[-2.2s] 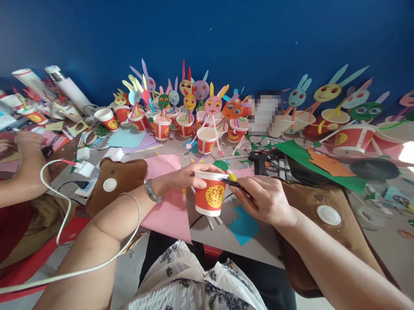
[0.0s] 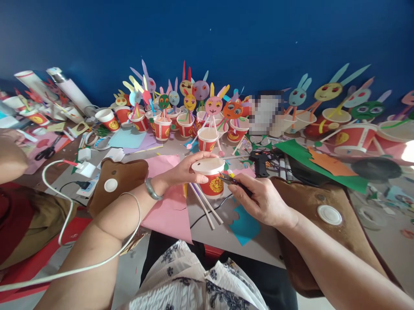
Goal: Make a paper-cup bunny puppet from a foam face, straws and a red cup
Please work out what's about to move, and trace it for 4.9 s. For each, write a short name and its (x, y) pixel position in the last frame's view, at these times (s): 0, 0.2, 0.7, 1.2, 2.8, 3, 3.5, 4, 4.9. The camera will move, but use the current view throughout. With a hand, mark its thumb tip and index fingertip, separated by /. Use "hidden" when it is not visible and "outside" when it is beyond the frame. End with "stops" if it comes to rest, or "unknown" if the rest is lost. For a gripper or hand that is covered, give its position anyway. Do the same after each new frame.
black thread snips: (237, 183) (235, 184) (233, 187) (233, 186) (242, 174) (242, 174) (240, 176) (243, 172) (238, 171)
left hand: (208, 181)/(218, 158) (208, 183)/(218, 160) (207, 188)/(220, 166) (207, 187)/(220, 165) (225, 194)/(214, 158) (224, 193)/(209, 151) (222, 195)/(213, 152) (212, 178)/(213, 159) (210, 166)/(210, 170)
right hand: (230, 186)/(237, 193) (230, 188)/(240, 196) (230, 191)/(243, 201) (231, 190)/(243, 200) (228, 177)/(228, 175) (228, 177)/(229, 175) (228, 182)/(228, 178) (232, 179)/(229, 171) (233, 175)/(232, 180)

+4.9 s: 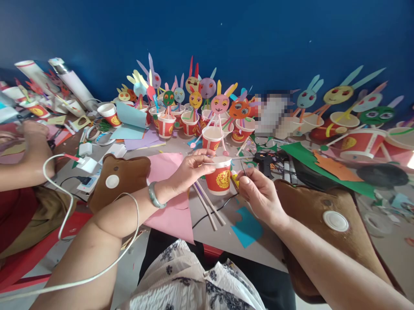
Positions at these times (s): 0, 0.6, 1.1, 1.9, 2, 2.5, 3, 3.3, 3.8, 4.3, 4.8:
red paper cup with gold emblem: (218, 176) (220, 171) (220, 172) (221, 174) (221, 174) (219, 178) (217, 178) (213, 181) (213, 185) (209, 189) (211, 190)
black thread snips: (245, 172) (241, 186) (242, 185) (240, 184) (240, 184) (240, 184) (241, 184) (242, 185) (241, 187) (239, 190) (239, 190)
left hand: (216, 166)/(216, 170) (215, 168)/(211, 171) (216, 168)/(209, 172) (218, 169)/(209, 174) (218, 169)/(209, 174) (217, 168)/(211, 174) (215, 167)/(212, 173) (213, 168)/(208, 173) (213, 171)/(206, 176) (210, 176)/(201, 179) (210, 178)/(203, 180)
right hand: (240, 176)/(238, 181) (239, 175)/(235, 192) (240, 173)/(235, 190) (237, 175)/(238, 191) (237, 174)/(239, 190) (237, 173)/(241, 192) (238, 174)/(242, 192) (238, 176)/(241, 193) (237, 178)/(238, 195) (235, 182)/(238, 201) (234, 180)/(237, 199)

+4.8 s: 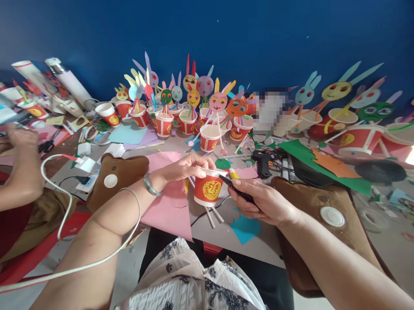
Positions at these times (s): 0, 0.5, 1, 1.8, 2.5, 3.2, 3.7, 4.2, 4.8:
red paper cup with gold emblem: (208, 188) (216, 182) (217, 182) (219, 177) (219, 178) (208, 187) (205, 190) (208, 188) (206, 192)
left hand: (207, 176)/(200, 178) (212, 173)/(207, 177) (211, 171)/(208, 176) (215, 170)/(213, 175) (215, 171)/(214, 175) (209, 174)/(198, 178) (207, 178)/(198, 182) (209, 177)/(204, 183) (207, 180)/(203, 186)
right hand: (231, 178)/(235, 196) (236, 175)/(242, 198) (237, 176)/(233, 191) (238, 174)/(231, 187) (238, 174)/(233, 188) (236, 179)/(231, 196) (232, 181)/(229, 198) (233, 178)/(230, 196) (232, 181)/(230, 199)

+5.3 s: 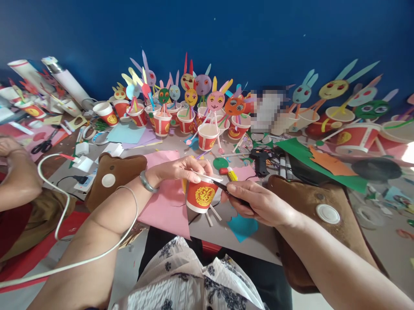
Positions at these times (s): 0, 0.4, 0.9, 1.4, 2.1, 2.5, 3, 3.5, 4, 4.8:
red paper cup with gold emblem: (201, 194) (200, 196) (200, 194) (202, 190) (200, 191) (202, 192) (203, 193) (202, 196) (203, 196) (217, 168)
black thread snips: (228, 189) (224, 189) (225, 186) (226, 182) (228, 182) (228, 181) (229, 181) (228, 182) (227, 183) (234, 175)
left hand: (202, 183)/(199, 187) (200, 183)/(197, 188) (203, 179)/(196, 185) (203, 173)/(205, 178) (209, 169)/(206, 174) (210, 169)/(208, 173) (212, 171)/(209, 175) (211, 173)/(209, 177) (212, 173)/(206, 176) (212, 159)/(214, 162)
right hand: (227, 184)/(225, 200) (225, 186)/(225, 202) (226, 182)/(228, 200) (227, 180)/(222, 195) (226, 186)/(225, 182) (229, 185)/(226, 181) (229, 186)/(228, 181) (229, 187)/(230, 187) (229, 187)/(231, 192) (231, 179)/(231, 181)

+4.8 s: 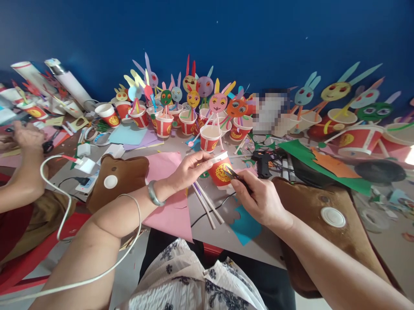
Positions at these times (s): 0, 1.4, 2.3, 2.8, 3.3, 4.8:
red paper cup with gold emblem: (221, 171) (223, 184) (225, 181) (222, 184) (221, 187) (212, 178)
left hand: (216, 161)/(217, 164) (222, 169)/(221, 172) (220, 167)/(220, 170) (219, 170)/(219, 173) (219, 172)/(217, 174) (215, 170)/(213, 172)

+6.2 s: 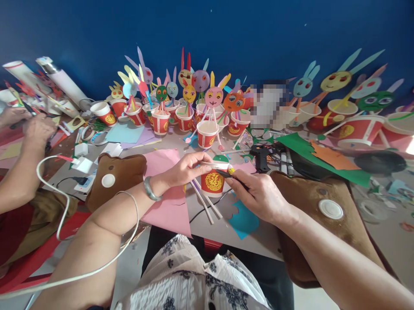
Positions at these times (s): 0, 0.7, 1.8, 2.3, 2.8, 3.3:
red paper cup with gold emblem: (213, 179) (213, 179) (214, 170) (221, 173) (210, 158) (215, 168)
black thread snips: (229, 176) (229, 176) (247, 167) (245, 180) (246, 164) (247, 165)
left hand: (215, 168)/(212, 168) (214, 167)/(212, 169) (213, 166)/(210, 165) (216, 190)/(219, 191) (205, 150)/(205, 155) (212, 163)/(218, 161)
right hand: (228, 179)/(237, 189) (228, 180)/(238, 191) (243, 170)/(245, 178) (238, 162)/(244, 179) (234, 170)/(235, 172) (236, 168)/(239, 174)

